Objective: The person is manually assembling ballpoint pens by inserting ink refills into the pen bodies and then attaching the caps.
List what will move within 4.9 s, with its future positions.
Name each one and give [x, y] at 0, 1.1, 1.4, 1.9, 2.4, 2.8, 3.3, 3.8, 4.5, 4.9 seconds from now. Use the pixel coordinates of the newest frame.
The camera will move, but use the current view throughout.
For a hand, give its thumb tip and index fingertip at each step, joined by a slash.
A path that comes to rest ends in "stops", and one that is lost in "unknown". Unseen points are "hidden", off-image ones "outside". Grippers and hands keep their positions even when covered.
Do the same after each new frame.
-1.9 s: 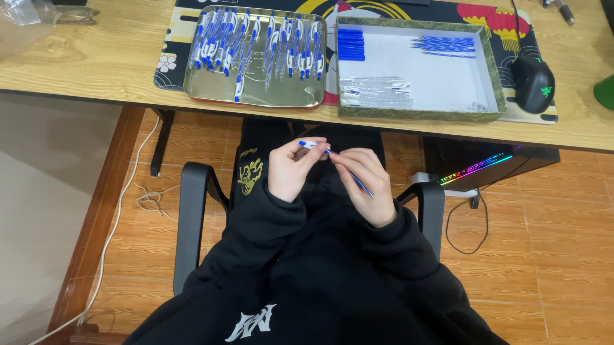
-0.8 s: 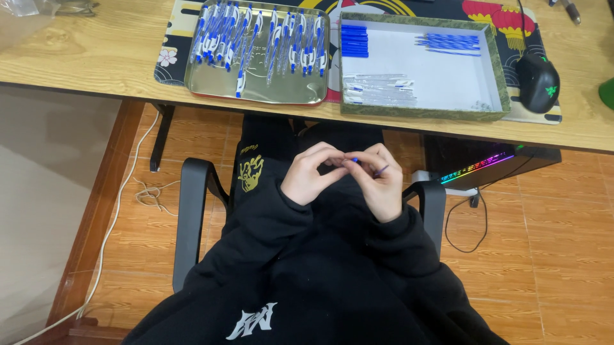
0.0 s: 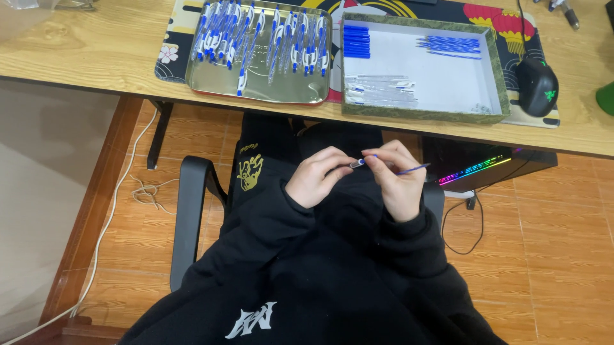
blue ink refill: [411, 171] hidden hidden [358, 41] [347, 137] [376, 99] [493, 27] [392, 64] [376, 100] [379, 103]
clear pen with white clip: [351, 166] [346, 178] [345, 179] [334, 160] [317, 130] [336, 120] [417, 40] [384, 79] stops
blue pen plunger cap: [363, 162] [362, 59] [353, 55] stops
left hand: [352, 167]/[356, 163] [351, 176]/[359, 171] [351, 177]/[357, 172] [335, 160]/[340, 139] [301, 127]/[298, 115] [330, 147]/[336, 141] [339, 155]/[344, 150] [337, 154]/[343, 149] [333, 149]/[338, 146] [334, 148]/[337, 143]
right hand: [366, 154]/[365, 151] [362, 58]/[364, 62] [360, 50]/[363, 54] [355, 43]/[363, 45] [338, 149]/[332, 141] [333, 121]/[332, 107] [433, 22]/[419, 21] [378, 75]/[382, 75] [357, 109]/[340, 108] [348, 119]/[347, 113]

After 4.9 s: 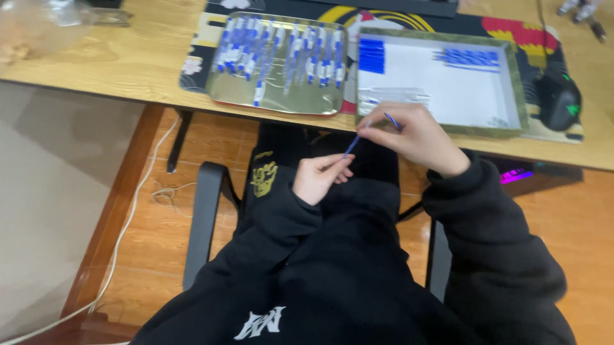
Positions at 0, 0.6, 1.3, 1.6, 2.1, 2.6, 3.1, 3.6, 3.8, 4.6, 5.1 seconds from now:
blue ink refill: [392, 121] [502, 102] [501, 107] [503, 107] [387, 162] [440, 102] [460, 79] [471, 76] [475, 75] [497, 69] [455, 113]
blue ink refill: [353, 144] [354, 143] [348, 136] [348, 135] [366, 151] [434, 83] [463, 72] [457, 68] [457, 68] [470, 73] [470, 73]
left hand: [348, 161]/[351, 157] [349, 163]/[353, 161] [344, 161]/[349, 158] [345, 160]/[349, 158] [354, 172]/[359, 168] [349, 167]/[359, 166] [350, 168]/[361, 166] [352, 172]/[362, 169] [352, 172]/[362, 171] [328, 135]/[334, 129] [266, 95]/[269, 102]
right hand: [361, 135]/[360, 129] [506, 109]/[519, 127] [503, 118]/[504, 130] [507, 119]/[505, 130] [373, 156]/[370, 147] [435, 89]/[430, 82] [469, 80]/[472, 75] [469, 78]/[473, 69] [466, 79]/[472, 65] [491, 63]/[506, 89] [448, 109]/[435, 108]

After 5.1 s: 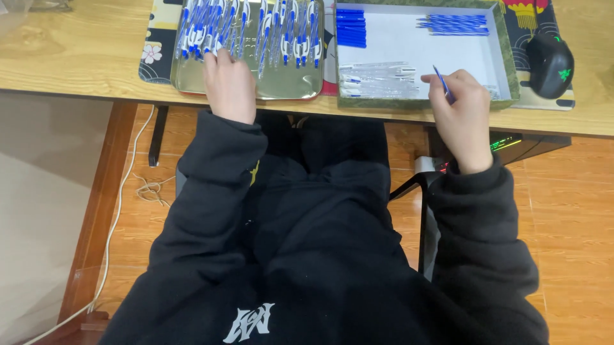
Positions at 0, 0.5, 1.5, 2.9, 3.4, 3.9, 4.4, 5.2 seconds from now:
blue ink refill: [442, 82] [430, 104] [374, 179] [380, 167] [368, 170] [408, 146] [367, 10] outside
clear pen with white clip: [235, 50] [228, 48] [323, 153] [326, 165] [328, 166] [333, 164] [331, 160] [328, 155]
blue pen plunger cap: hidden hidden [297, 135] [321, 148] [345, 164] [370, 143] [355, 42] [353, 47]
left hand: [237, 75]/[241, 82] [219, 76]/[223, 64] [316, 144]/[320, 131] [337, 163]/[338, 146] [341, 168]/[344, 155] [346, 170]/[350, 156] [342, 166]/[348, 151] [336, 160]/[341, 142]
right hand: [435, 78]/[421, 78] [420, 99]/[406, 100] [355, 161]/[337, 155] [367, 159]/[346, 160] [341, 166]/[341, 155] [374, 137]/[373, 131] [363, 28]/[363, 28] [399, 3]/[404, 12]

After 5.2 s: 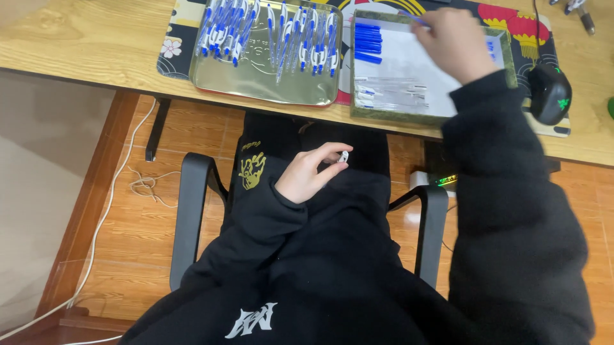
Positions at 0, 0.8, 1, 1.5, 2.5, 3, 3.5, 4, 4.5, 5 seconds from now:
blue ink refill: [413, 18] [543, 58] [539, 60] [548, 47] [388, 148] [400, 128] [510, 60] [418, 47] [397, 57] [389, 96]
clear pen with white clip: [338, 160] [346, 166] [346, 165] [343, 164] [357, 155] [360, 133] [444, 60] [398, 57] [383, 76] hidden
blue ink refill: hidden hidden hidden hidden hidden hidden [348, 133] [347, 128] [345, 124] [339, 125]
left hand: [344, 166]/[350, 149] [352, 172]/[359, 160] [352, 171]/[358, 160] [347, 166]/[354, 159] [330, 146]/[332, 136] [335, 152]/[339, 149] [331, 151]/[335, 149] [328, 147]/[334, 147] [326, 144]/[332, 145] [324, 143]/[330, 142]
right hand: [414, 22]/[417, 31] [542, 66]/[543, 70] [539, 68]/[541, 71] [546, 53]/[542, 64] [374, 157]/[369, 137] [360, 135]/[361, 122] [458, 41]/[447, 48] [403, 62]/[403, 50] [385, 68]/[386, 70] [354, 104]/[347, 95]

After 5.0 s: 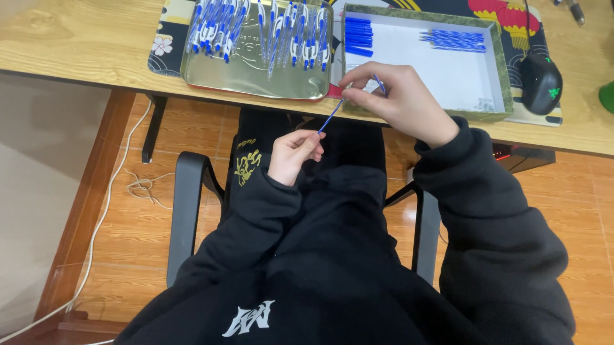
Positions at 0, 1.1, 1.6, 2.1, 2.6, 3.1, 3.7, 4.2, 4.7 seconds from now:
blue ink refill: [380, 84] [430, 82] [416, 45] [443, 46] [465, 48] [442, 53] [529, 62] [554, 47] [420, 164]
blue ink refill: [331, 115] [343, 115] [411, 38] [449, 46] [457, 46] stops
clear pen with white clip: [274, 45] [274, 45] [274, 45] [274, 45] [274, 45] [273, 33] [267, 34] [335, 56] [382, 168]
left hand: [318, 136]/[325, 135] [324, 138]/[330, 139] [325, 147]/[333, 149] [321, 154]/[328, 159] [313, 117]/[325, 118] [286, 66]/[280, 54] [259, 62]/[262, 57] [313, 99]/[317, 69] [352, 176]/[366, 165]
right hand: [345, 93]/[338, 85] [414, 87]/[407, 80] [405, 41]/[404, 37] [465, 51]/[470, 44] [464, 49]/[464, 48] [439, 55]/[430, 53] [527, 65]/[529, 70] [551, 43]/[544, 39] [383, 156]/[379, 153]

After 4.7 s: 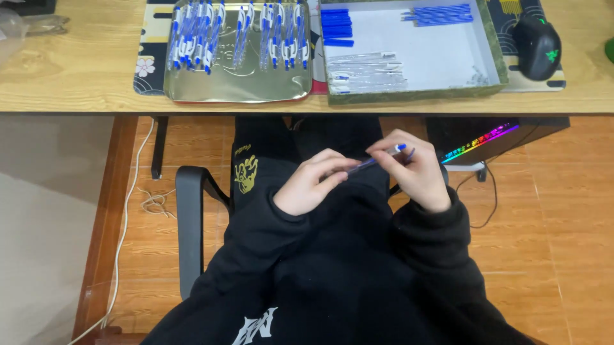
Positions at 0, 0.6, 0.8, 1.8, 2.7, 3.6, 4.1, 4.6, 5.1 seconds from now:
blue ink refill: [411, 153] [488, 84] [587, 17] [557, 13] [355, 177] [360, 178] [366, 172] [363, 149] [387, 177]
clear pen with white clip: [372, 161] [334, 158] [338, 160] [332, 157] [316, 145] [318, 146] [322, 152] [331, 158] [332, 166]
blue pen plunger cap: [402, 147] [357, 143] [360, 149] [347, 138] [301, 131] [299, 131] [310, 146] [334, 153] [347, 165]
left hand: [345, 172]/[358, 160] [338, 163]/[341, 153] [341, 167]/[342, 158] [330, 157]/[340, 152] [318, 147]/[318, 146] [316, 145]/[317, 142] [329, 157]/[328, 148] [338, 165]/[334, 156] [342, 170]/[338, 163]
right hand: [372, 149]/[368, 146] [474, 77]/[447, 84] [578, 9]/[550, 20] [550, 13]/[547, 21] [334, 167]/[321, 164] [344, 164]/[334, 158] [348, 163]/[337, 160] [358, 154]/[341, 152] [349, 163]/[348, 157]

